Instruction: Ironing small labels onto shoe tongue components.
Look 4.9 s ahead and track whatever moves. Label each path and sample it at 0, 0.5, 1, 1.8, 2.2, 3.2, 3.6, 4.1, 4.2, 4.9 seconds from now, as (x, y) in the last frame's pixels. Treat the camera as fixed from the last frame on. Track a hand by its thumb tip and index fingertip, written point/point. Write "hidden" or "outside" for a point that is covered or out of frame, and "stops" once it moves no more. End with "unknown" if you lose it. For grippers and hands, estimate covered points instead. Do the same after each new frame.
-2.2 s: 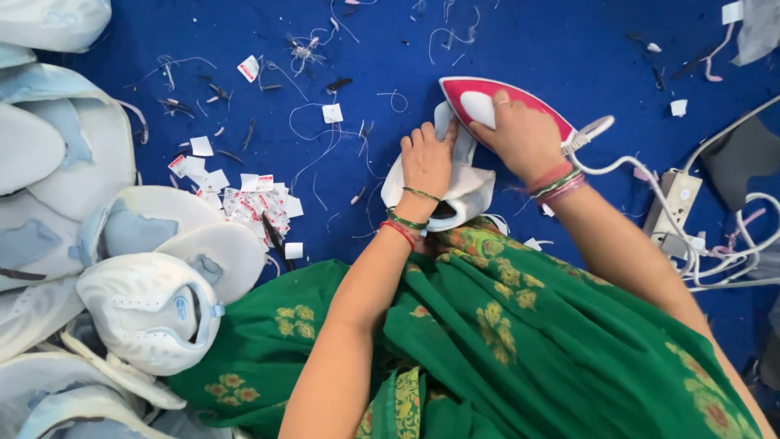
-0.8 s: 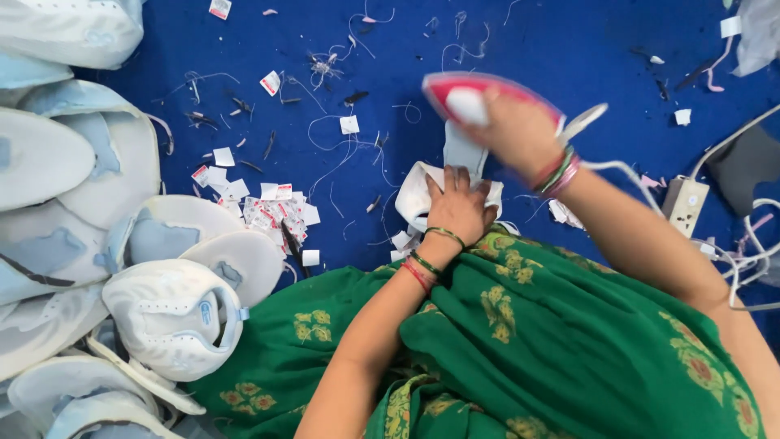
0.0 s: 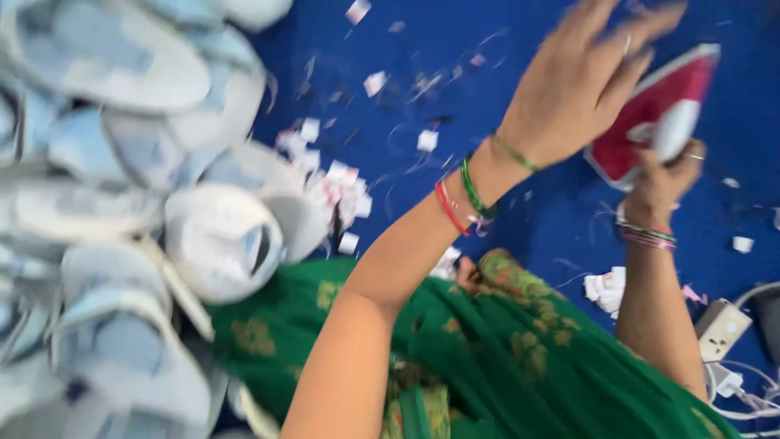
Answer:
red and white electric iron: (652, 119) (620, 157) (648, 157) (648, 157) (648, 157) (648, 157) (621, 132) (552, 164) (555, 174) (552, 166)
white and light blue shoe upper: (222, 241) (225, 243) (428, 179) (509, 184) (524, 183) (508, 213) (505, 221) (502, 222) (505, 225) (505, 228)
small white and red label: hidden hidden (401, 198) (506, 156) (519, 158) (520, 162) (521, 168) hidden hidden hidden
left hand: (624, 67)/(630, 41) (272, 243)/(245, 209) (361, 179)/(369, 109) (488, 190)/(487, 158) (495, 191)/(469, 136) (522, 212)/(517, 169) (522, 220)/(521, 195) (518, 215)/(518, 206) (518, 214)/(519, 205) (517, 221)/(518, 214)
right hand: (638, 148)/(671, 133) (601, 180)/(616, 166) (592, 212)/(619, 205) (551, 218)/(530, 199) (561, 217)/(538, 198) (557, 230)/(561, 227) (598, 169)/(627, 152) (528, 165)/(553, 148) (529, 176)/(552, 156) (528, 162)/(556, 147)

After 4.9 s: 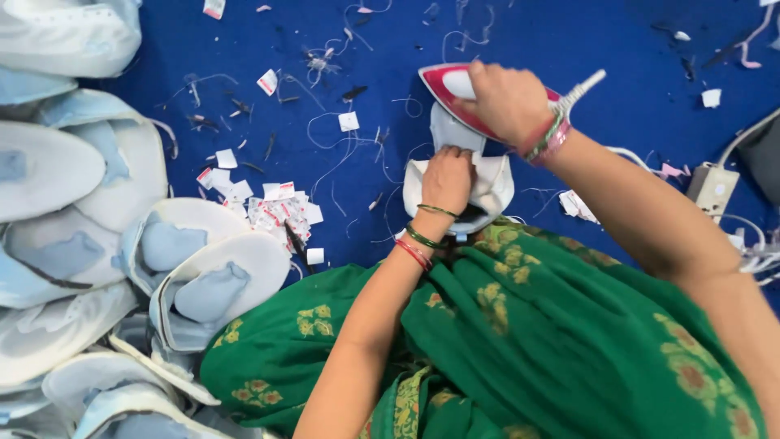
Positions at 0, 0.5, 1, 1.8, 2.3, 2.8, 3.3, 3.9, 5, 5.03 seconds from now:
red and white electric iron: (481, 100) (557, 50) (565, 68) (572, 83) stops
left hand: (468, 169)/(469, 160) (463, 172)/(468, 159) (461, 170)/(467, 161) (460, 151)/(465, 141) (464, 151)/(463, 142) (457, 136)/(456, 131) (464, 154)/(473, 138) (475, 145)/(477, 136) (474, 131)/(476, 123) (472, 130)/(475, 121)
right hand: (457, 103)/(482, 75) (575, 28)/(579, 38) (561, 100)/(591, 79) (476, 188)/(476, 154) (475, 187)/(477, 159) (476, 187)/(477, 155) (477, 189)/(478, 155) (477, 187)/(483, 169) (482, 185)/(482, 155) (481, 185)/(482, 154)

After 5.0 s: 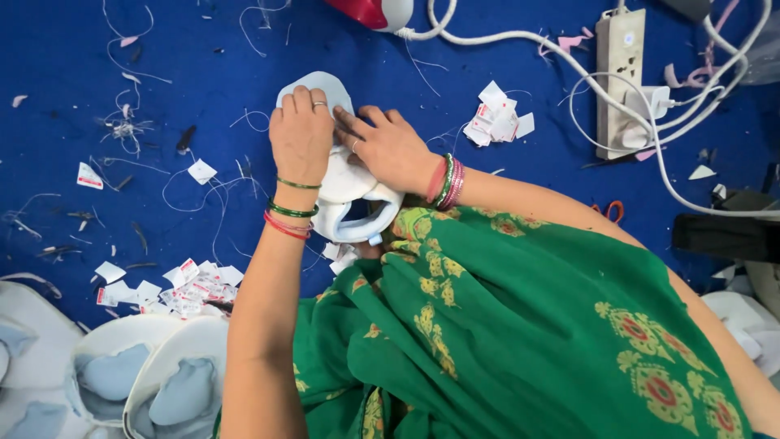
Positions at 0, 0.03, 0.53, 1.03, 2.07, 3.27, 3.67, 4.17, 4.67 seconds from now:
red and white electric iron: (373, 12) (373, 12) (373, 12) (297, 64) hidden outside stops
white and light blue shoe upper: (341, 171) (341, 171) (336, 161) (334, 161) (337, 157) (341, 145) (340, 140) (339, 145) (330, 141)
left hand: (318, 111)/(314, 101) (315, 111)/(311, 101) (359, 158)/(332, 128) (357, 151)/(331, 122) (298, 120)/(297, 106) (319, 92)/(317, 90) (342, 79)/(335, 73) (298, 63)/(291, 51) (330, 83)/(325, 78)
right hand: (358, 160)/(340, 131) (357, 161)/(338, 130) (365, 67)/(407, 6) (303, 92)/(307, 37) unknown

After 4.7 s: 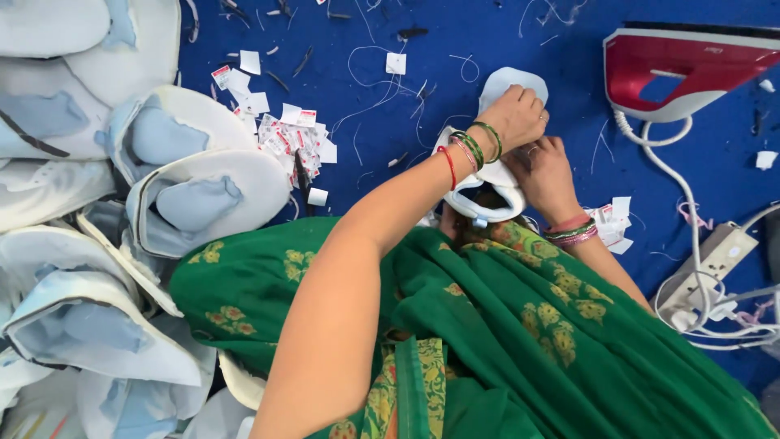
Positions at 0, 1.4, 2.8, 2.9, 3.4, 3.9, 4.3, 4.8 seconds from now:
red and white electric iron: (682, 73) (682, 73) (558, 126) (559, 119) (677, 60) (681, 81) stops
white and light blue shoe upper: (492, 156) (497, 178) (505, 184) (505, 179) (502, 179) (507, 179) (501, 175) (499, 174)
left hand: (531, 121)/(530, 115) (515, 179)/(516, 159) (515, 175)/(518, 166) (517, 175)/(517, 169) (502, 134)/(504, 133) (504, 123)/(507, 116) (490, 133)/(492, 108) (483, 133)/(488, 97)
right hand: (506, 161)/(512, 149) (530, 123)/(530, 114) (521, 130)/(557, 106) (523, 127)/(559, 99) (698, 47)/(726, 43) (628, 136)/(675, 132) (516, 125)/(516, 118) (498, 123)/(501, 112)

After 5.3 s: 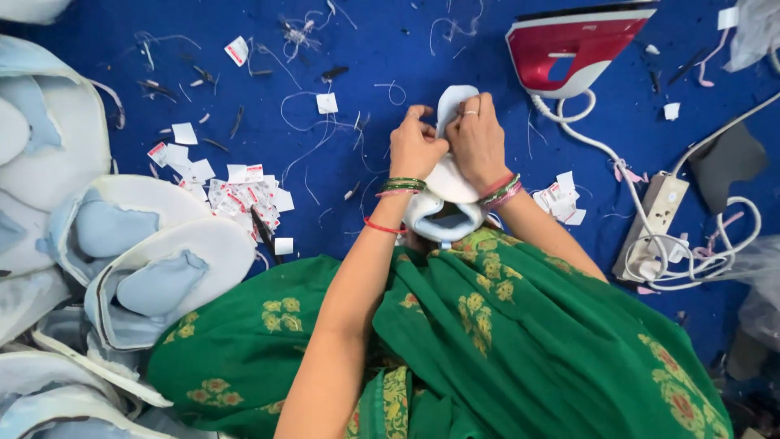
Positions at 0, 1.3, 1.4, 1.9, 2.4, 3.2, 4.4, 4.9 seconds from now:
white and light blue shoe upper: (448, 174) (494, 178) (494, 178) (485, 183) (467, 184) (474, 168) (456, 165) (461, 170)
left hand: (439, 140)/(428, 109) (488, 129)/(484, 133) (488, 133)/(484, 136) (485, 122)/(477, 131) (454, 131)/(442, 150) (465, 108)/(452, 107) (488, 158)/(482, 136) (484, 174)/(482, 157)
right hand: (456, 121)/(463, 109) (552, 101)/(555, 103) (553, 108)/(555, 111) (500, 133)/(509, 137) outside (478, 207)/(476, 197) (490, 183)/(492, 165) (571, 184)/(584, 184)

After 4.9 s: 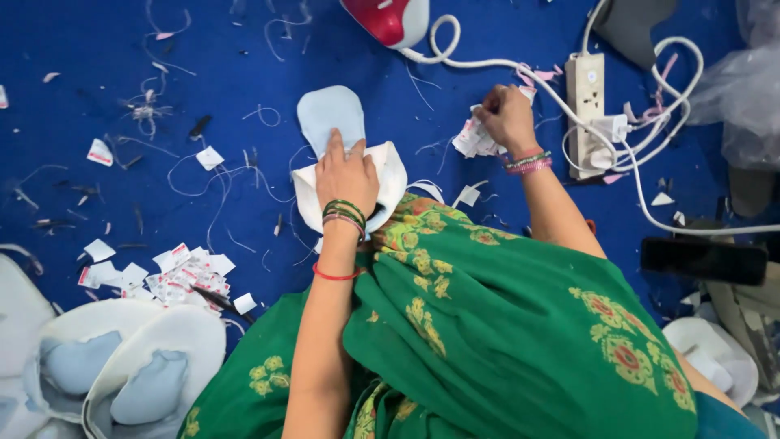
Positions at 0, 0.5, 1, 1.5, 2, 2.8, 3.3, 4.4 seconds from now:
red and white electric iron: (390, 19) (390, 19) (390, 19) (390, 19) (360, 8) (310, 83) (327, 116) outside
small white and red label: hidden (395, 107) (321, 111) (326, 117) (323, 116) (315, 107) hidden hidden
left hand: (368, 158)/(361, 140) (366, 163)/(360, 144) (362, 164)/(351, 146) (352, 157)/(325, 125) (353, 153)/(325, 120) (382, 165)/(347, 138) (382, 170)/(345, 140) outside
right hand: (476, 111)/(488, 106) (404, 105)/(404, 85) (332, 104)/(328, 98) (334, 108)/(331, 102) (376, 17)/outside (315, 97)/(318, 43) (329, 128)/(321, 87) outside

